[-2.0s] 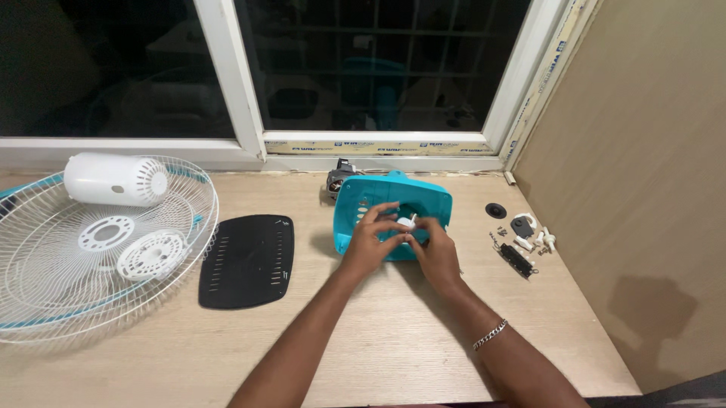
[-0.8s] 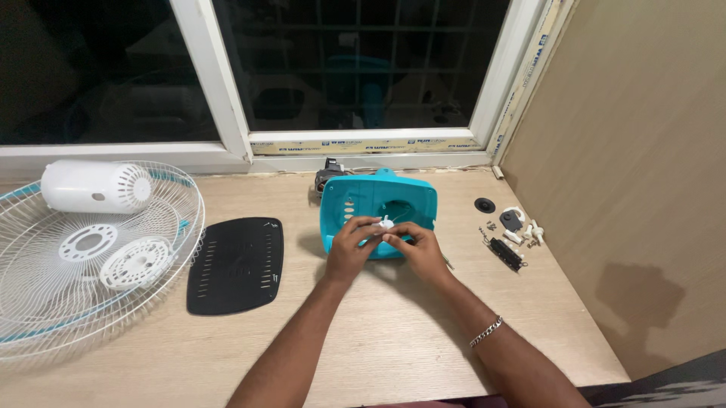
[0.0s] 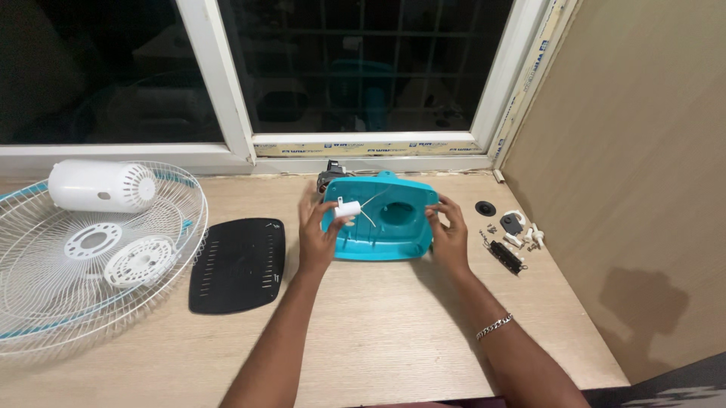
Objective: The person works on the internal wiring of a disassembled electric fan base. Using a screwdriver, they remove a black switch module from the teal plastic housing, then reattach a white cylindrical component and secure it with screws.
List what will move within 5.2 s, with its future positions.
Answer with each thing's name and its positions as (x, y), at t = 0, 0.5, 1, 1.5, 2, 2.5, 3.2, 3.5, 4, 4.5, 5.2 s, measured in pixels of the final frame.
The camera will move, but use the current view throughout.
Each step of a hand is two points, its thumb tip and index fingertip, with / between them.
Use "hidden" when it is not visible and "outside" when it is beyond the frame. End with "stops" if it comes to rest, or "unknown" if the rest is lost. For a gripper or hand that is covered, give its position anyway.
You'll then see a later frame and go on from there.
teal plastic fan base: (380, 216) (371, 222) (377, 216) (377, 216) (377, 216) (377, 216) (377, 216) (377, 216) (381, 227) (384, 226) (386, 230)
white cylindrical capacitor with wires: (347, 210) (356, 217) (386, 223) (383, 222) (382, 221) (389, 223) (392, 223) (390, 225) (390, 226) stops
left hand: (349, 219)/(340, 205) (358, 231)/(345, 216) (386, 233)/(381, 216) (381, 225)/(376, 212) (378, 224)/(377, 209) (388, 230)/(385, 215) (391, 238)/(385, 220) (344, 211)/(314, 194) (333, 208)/(322, 194) (374, 215)/(360, 184) (382, 239)/(383, 216)
right hand: (431, 210)/(428, 209) (428, 212)/(425, 208) (416, 226)/(416, 219) (391, 243)/(391, 234) (400, 231)/(395, 219) (402, 229)/(400, 223) (403, 230)/(402, 224) (407, 231)/(406, 228) (406, 228)/(406, 223) (395, 230)/(392, 226) (397, 229)/(396, 226)

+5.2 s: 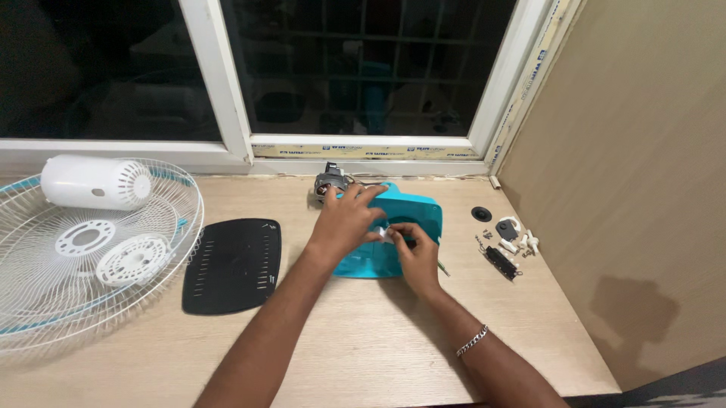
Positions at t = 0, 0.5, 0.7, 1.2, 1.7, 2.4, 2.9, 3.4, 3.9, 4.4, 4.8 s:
green-handled screwdriver: (440, 266) (440, 266) (440, 266) (440, 266) (440, 266) (440, 266) (440, 266) (440, 266) (440, 266) (453, 257) (479, 239)
left hand: (379, 242)/(381, 219) (383, 243)/(384, 220) (386, 244)/(386, 220) (387, 242)/(386, 220) (387, 239)/(386, 219) (388, 237)/(389, 220) (392, 230)/(391, 223) stops
right hand: (394, 232)/(393, 229) (394, 231)/(409, 241) (396, 232)/(410, 243) (397, 231)/(412, 245) (395, 231)/(412, 248) (397, 229)/(412, 240) (402, 226)/(417, 229) (406, 228)/(418, 231) (438, 268)/(448, 257) (452, 260)/(448, 257) (452, 235)/(457, 233)

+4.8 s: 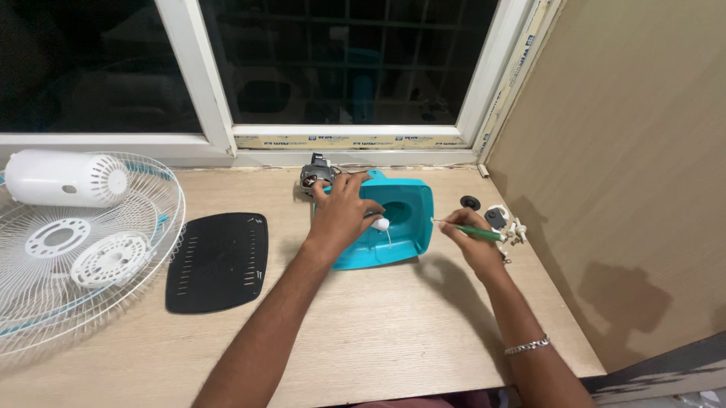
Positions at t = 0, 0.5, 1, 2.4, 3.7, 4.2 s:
green-handled screwdriver: (472, 230) (405, 204) (396, 224) (388, 230) stops
left hand: (380, 222)/(379, 214) (366, 218)/(364, 209) stops
right hand: (443, 225)/(448, 223) (388, 202)/(391, 194) (386, 224)/(394, 214) (374, 227)/(381, 218) (377, 245)/(369, 238) (375, 242)/(370, 237)

